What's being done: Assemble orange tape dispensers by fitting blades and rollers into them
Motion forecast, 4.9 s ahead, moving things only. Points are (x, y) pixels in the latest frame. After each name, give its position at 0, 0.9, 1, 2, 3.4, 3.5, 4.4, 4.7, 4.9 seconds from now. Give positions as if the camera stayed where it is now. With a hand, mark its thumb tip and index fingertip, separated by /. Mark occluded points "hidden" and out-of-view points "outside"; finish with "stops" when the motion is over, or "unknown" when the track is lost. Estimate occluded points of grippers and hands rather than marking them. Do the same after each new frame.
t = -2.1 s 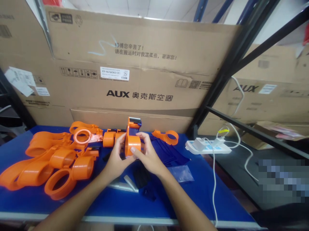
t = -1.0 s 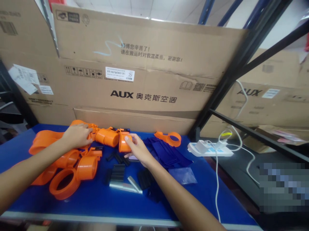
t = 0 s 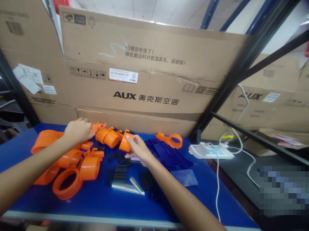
orange tape dispenser: (95, 128) (98, 126) (102, 126) (149, 142) hidden hidden (135, 152) (138, 156) (140, 157)
silver metal blade: (137, 185) (137, 185) (137, 185) (137, 185) hidden hidden (147, 148) (155, 135) (156, 135)
left hand: (97, 129)/(89, 129) (100, 128)/(91, 129) (102, 129)/(94, 128) (145, 133)/(142, 127) unknown
right hand: (127, 135)/(128, 137) (124, 135)/(123, 136) (123, 135)/(122, 137) (159, 127)/(151, 124) (137, 182)/(140, 181) (138, 180)/(139, 181) (148, 149)/(151, 149) (155, 136)/(155, 134) (154, 136)/(155, 134)

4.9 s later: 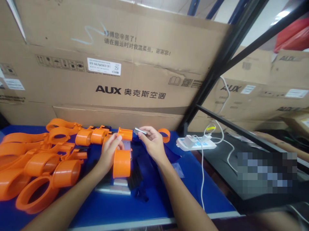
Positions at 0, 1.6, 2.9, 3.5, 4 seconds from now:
orange tape dispenser: (122, 156) (123, 157) (110, 153) (111, 154) (115, 155)
silver metal blade: (141, 130) (134, 131) (113, 124) (114, 125) (117, 126)
black plastic roller piece: hidden hidden (124, 162) (128, 149) (133, 137)
left hand: (121, 136)/(121, 144) (121, 137)/(121, 147) (106, 129)/(105, 144) (106, 130)/(108, 147) (113, 132)/(112, 145)
right hand: (139, 132)/(140, 130) (139, 133)/(139, 130) (118, 163)/(120, 161) (117, 166)/(119, 163) (136, 141)/(137, 139)

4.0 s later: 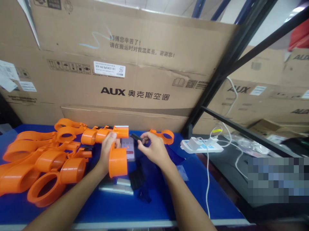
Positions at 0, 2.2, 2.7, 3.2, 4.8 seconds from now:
orange tape dispenser: (118, 155) (117, 155) hidden hidden (126, 161)
silver metal blade: (121, 126) (124, 129) hidden hidden (123, 133)
black plastic roller piece: (136, 137) (124, 132) hidden hidden (124, 137)
small blue plastic piece: hidden hidden hidden (140, 138) (133, 138)
right hand: (139, 141)/(141, 139) (142, 142)/(142, 139) (143, 139)/(142, 136) (145, 138)/(140, 134) (133, 142)/(131, 135)

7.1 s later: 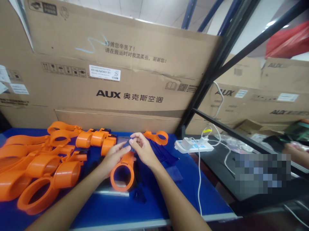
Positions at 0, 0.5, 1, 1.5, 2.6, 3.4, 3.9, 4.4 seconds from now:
orange tape dispenser: (123, 171) (121, 165) (119, 164) (120, 168) (122, 166) (130, 153) (131, 151) (120, 138)
small blue plastic piece: (127, 142) (120, 140) (118, 140) (120, 142) (118, 140) hidden hidden hidden
left hand: (131, 146)/(133, 141) (121, 136)/(129, 139) (120, 135)/(127, 138) (122, 137)/(129, 140) (118, 134)/(130, 136) (117, 138)/(115, 136) (119, 139)/(115, 134) (122, 141)/(115, 129)
right hand: (130, 140)/(132, 137) (136, 140)/(133, 138) (139, 159)/(135, 159) (142, 150)/(139, 150) (132, 140)/(130, 130) (131, 145)/(129, 137) (131, 144)/(130, 136) (130, 149)/(132, 131)

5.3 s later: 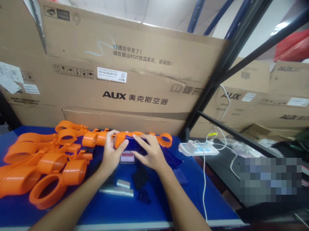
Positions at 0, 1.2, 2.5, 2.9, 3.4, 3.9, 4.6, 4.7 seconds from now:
orange tape dispenser: (113, 145) (113, 145) (107, 135) (103, 135) (103, 135) (101, 138) (104, 140) (104, 140)
orange tape dispenser: (90, 139) (90, 139) (90, 139) (83, 138) stops
orange tape dispenser: (102, 138) (102, 138) (102, 138) (94, 137) stops
orange tape dispenser: (124, 138) (136, 143) (127, 145) (122, 149) (120, 147) (117, 142) (118, 146) (119, 146)
long blue plastic cover: (135, 144) (140, 130) hidden hidden hidden hidden hidden hidden
left hand: (127, 140)/(119, 133) (141, 156)/(133, 134) (114, 142)/(117, 138) (112, 140)/(114, 137) (114, 139)/(117, 133) (124, 139)/(120, 138) (121, 146)/(121, 144) (121, 145)/(121, 144)
right hand: (134, 150)/(134, 134) (145, 134)/(139, 143) (134, 137)/(127, 139) (128, 140)/(121, 143) (126, 137)/(118, 142) (132, 134)/(123, 139) (163, 128)/(160, 127) (165, 131)/(167, 127)

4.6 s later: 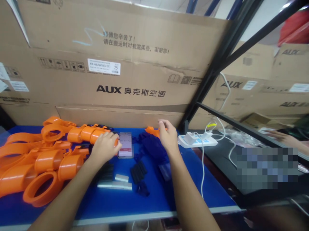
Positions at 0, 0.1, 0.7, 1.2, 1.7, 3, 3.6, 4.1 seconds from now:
orange tape dispenser: (115, 142) (116, 142) (115, 140) (114, 140) (110, 135) hidden hidden hidden
orange tape dispenser frame: (154, 132) (154, 132) (159, 133) (168, 129) (139, 130) (117, 151) (119, 153) (120, 155)
silver metal blade: (122, 178) (122, 178) (122, 178) (122, 178) (122, 178) hidden (139, 130) (139, 131)
left hand: (118, 141)/(118, 139) (119, 140)/(119, 139) (121, 137)/(119, 135) (122, 137)/(121, 133) (126, 137)/(127, 127) (117, 131)/(124, 137) (121, 133)/(121, 135) (123, 134)/(124, 137)
right hand: (160, 121)/(157, 120) (163, 124)/(165, 120) (163, 131)/(166, 128) (177, 127)/(178, 121) (149, 130)/(152, 121) unknown

